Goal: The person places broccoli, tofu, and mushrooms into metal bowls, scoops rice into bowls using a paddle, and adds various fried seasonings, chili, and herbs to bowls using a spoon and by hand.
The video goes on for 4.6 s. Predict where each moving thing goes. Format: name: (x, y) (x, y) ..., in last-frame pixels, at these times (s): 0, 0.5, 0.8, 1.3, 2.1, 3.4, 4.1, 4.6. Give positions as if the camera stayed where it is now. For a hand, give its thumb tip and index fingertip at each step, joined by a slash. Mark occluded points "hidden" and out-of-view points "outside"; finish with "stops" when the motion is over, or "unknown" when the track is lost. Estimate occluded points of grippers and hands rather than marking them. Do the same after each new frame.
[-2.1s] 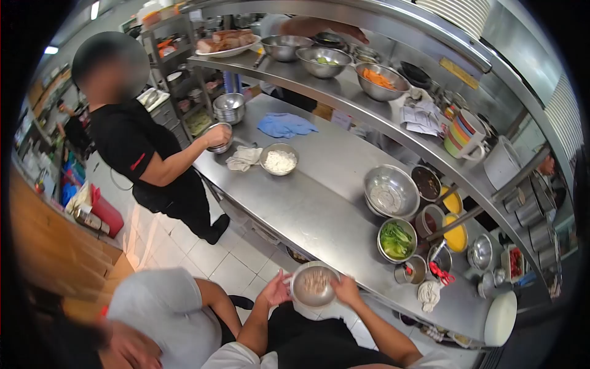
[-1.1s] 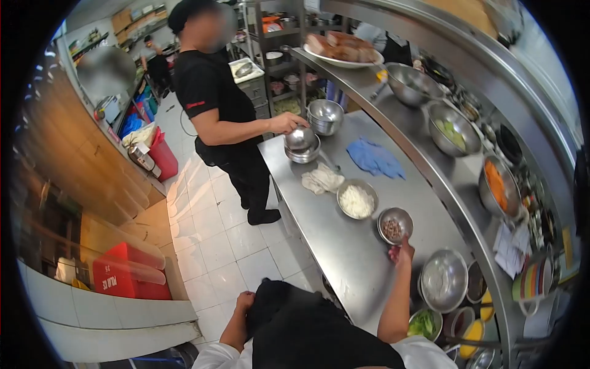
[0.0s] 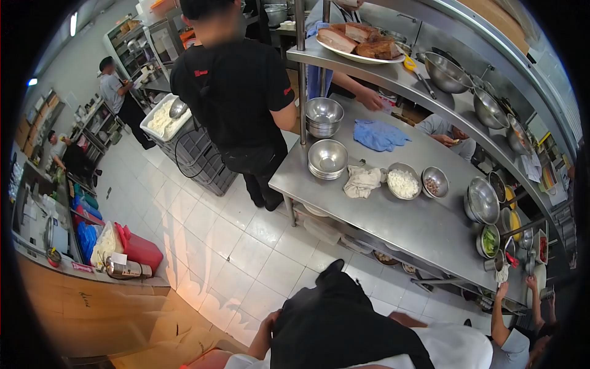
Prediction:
left hand: (285, 314)/(286, 313) (295, 284)/(296, 285) (289, 256)/(279, 260) (316, 158)/(307, 150) (292, 164)/(294, 161) (196, 294)/(197, 288) (275, 231)/(267, 230) (212, 288)/(204, 290)
right hand: (382, 321)/(384, 322) (361, 293)/(362, 296) (353, 271)/(354, 274) (345, 252)/(340, 255) (302, 281)/(303, 286) (283, 330)/(285, 334) (282, 339)/(286, 343) (320, 286)/(324, 278)

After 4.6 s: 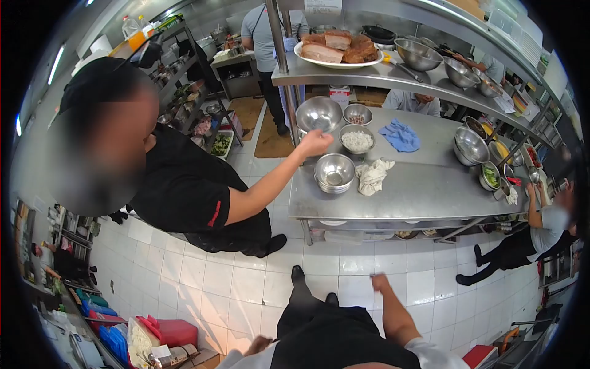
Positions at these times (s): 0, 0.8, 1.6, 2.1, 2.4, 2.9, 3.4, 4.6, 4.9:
left hand: (274, 338)/(267, 344) (254, 272)/(254, 273) (246, 304)/(248, 304) (242, 340)/(244, 339) (271, 329)/(271, 327) (247, 366)/(247, 362) outside (263, 312)/(261, 310) (265, 296)/(264, 296)
right hand: (370, 286)/(370, 278) (352, 320)/(352, 318) (356, 325)/(356, 326) outside outside outside (315, 367)/(322, 368) (331, 346)/(332, 342) (332, 339)/(333, 339)

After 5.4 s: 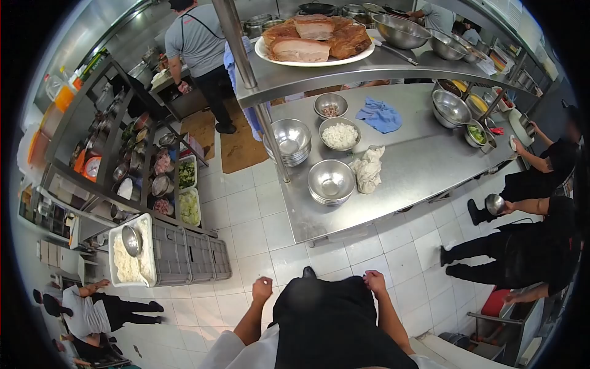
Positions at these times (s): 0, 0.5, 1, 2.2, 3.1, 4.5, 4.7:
steel mixing bowl for seasonings: (288, 137) (288, 137) (289, 138) (315, 163) (176, 178) (150, 160) (148, 160)
left hand: (271, 279)/(270, 280) (304, 164)/(303, 155) (298, 155)/(300, 152) (295, 179)/(298, 154) (164, 191)/(160, 185) (147, 164)/(145, 169) (144, 163)/(142, 168)
right hand: (367, 273)/(366, 272) (374, 282)/(374, 285) (382, 258)/(380, 259) (371, 264)/(370, 263) (248, 202)/(249, 204) (123, 156)/(125, 156) (123, 159)/(125, 159)

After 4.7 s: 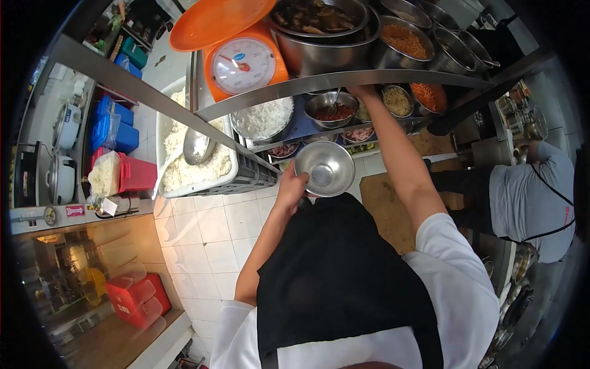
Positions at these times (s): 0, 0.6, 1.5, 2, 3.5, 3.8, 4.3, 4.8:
steel mixing bowl for seasonings: (324, 169) (324, 165) (410, 104) (410, 99) (406, 98) (408, 100) (406, 100) (413, 103)
metal spoon: hidden (372, 101) (436, 52) (435, 51) (440, 82) (444, 46) (445, 58) (473, 40)
left hand: (308, 177)/(307, 157) (304, 172)/(303, 148) (382, 88)/(378, 75) (385, 80)/(377, 65) (380, 72)/(371, 62) (382, 75)/(379, 64) (376, 79)/(376, 65) (385, 83)/(386, 68)
right hand: (342, 74)/(346, 74) (394, 110)/(395, 111) (447, 49)/(455, 63) (453, 50)/(454, 59) (472, 84)/(475, 97) (457, 56)/(460, 60) (478, 67)/(476, 78) (504, 55)/(496, 61)

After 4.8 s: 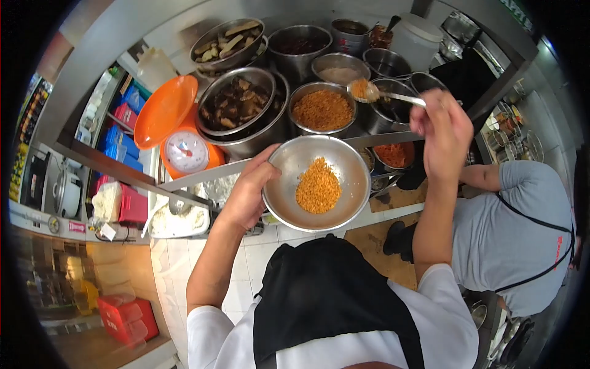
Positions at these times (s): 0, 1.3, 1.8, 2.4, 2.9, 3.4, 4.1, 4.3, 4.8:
steel mixing bowl for seasonings: (316, 184) (326, 180) (330, 188) (319, 206) (263, 208) (236, 188) (251, 177) (251, 178) (235, 188)
metal spoon: (385, 94) (373, 131) (356, 69) (357, 196) hidden hidden (259, 178) hidden hidden
left hand: (277, 172)/(293, 150) (286, 166)/(300, 140) (288, 177)/(303, 152) (280, 199)/(291, 172) (238, 218)/(239, 203) (217, 190)/(220, 182) (228, 180)/(231, 170) (227, 183)/(229, 173) (213, 195)/(218, 188)
right hand: (432, 100)/(421, 111) (420, 132)/(420, 146) (371, 54)/(371, 63) (397, 196)/(405, 202) (313, 143)/(311, 146) (295, 142)/(295, 146) (271, 180)/(270, 176) (286, 159)/(285, 155) (290, 140)/(290, 143)

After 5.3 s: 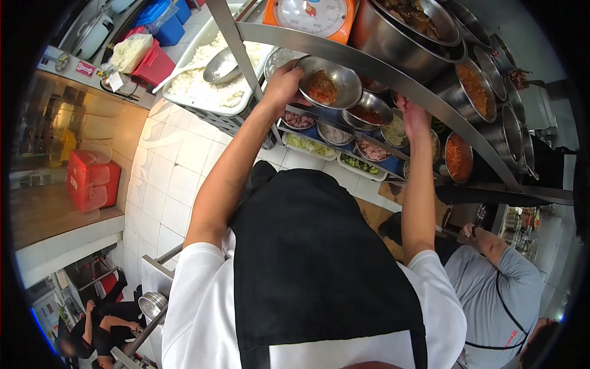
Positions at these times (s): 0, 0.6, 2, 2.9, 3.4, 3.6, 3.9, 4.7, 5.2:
steel mixing bowl for seasonings: (328, 84) (326, 87) (326, 97) (334, 151) (299, 164) (271, 156) (217, 143) (114, 142) (87, 167)
left hand: (302, 71)/(307, 67) (301, 78)/(307, 69) (298, 86)/(305, 81) (307, 152)/(311, 128) (274, 169)/(276, 148) (248, 163)/(254, 143) (197, 151)/(203, 132) (106, 153)/(107, 143) (86, 178)/(85, 177)
right hand: (408, 88)/(406, 92) (400, 88)/(401, 89) (404, 93)/(403, 92) (492, 145)/(481, 151) (339, 172)/(342, 174) (315, 157)/(322, 159) (246, 157)/(254, 157) (109, 140)/(116, 139) (85, 132)/(86, 135)

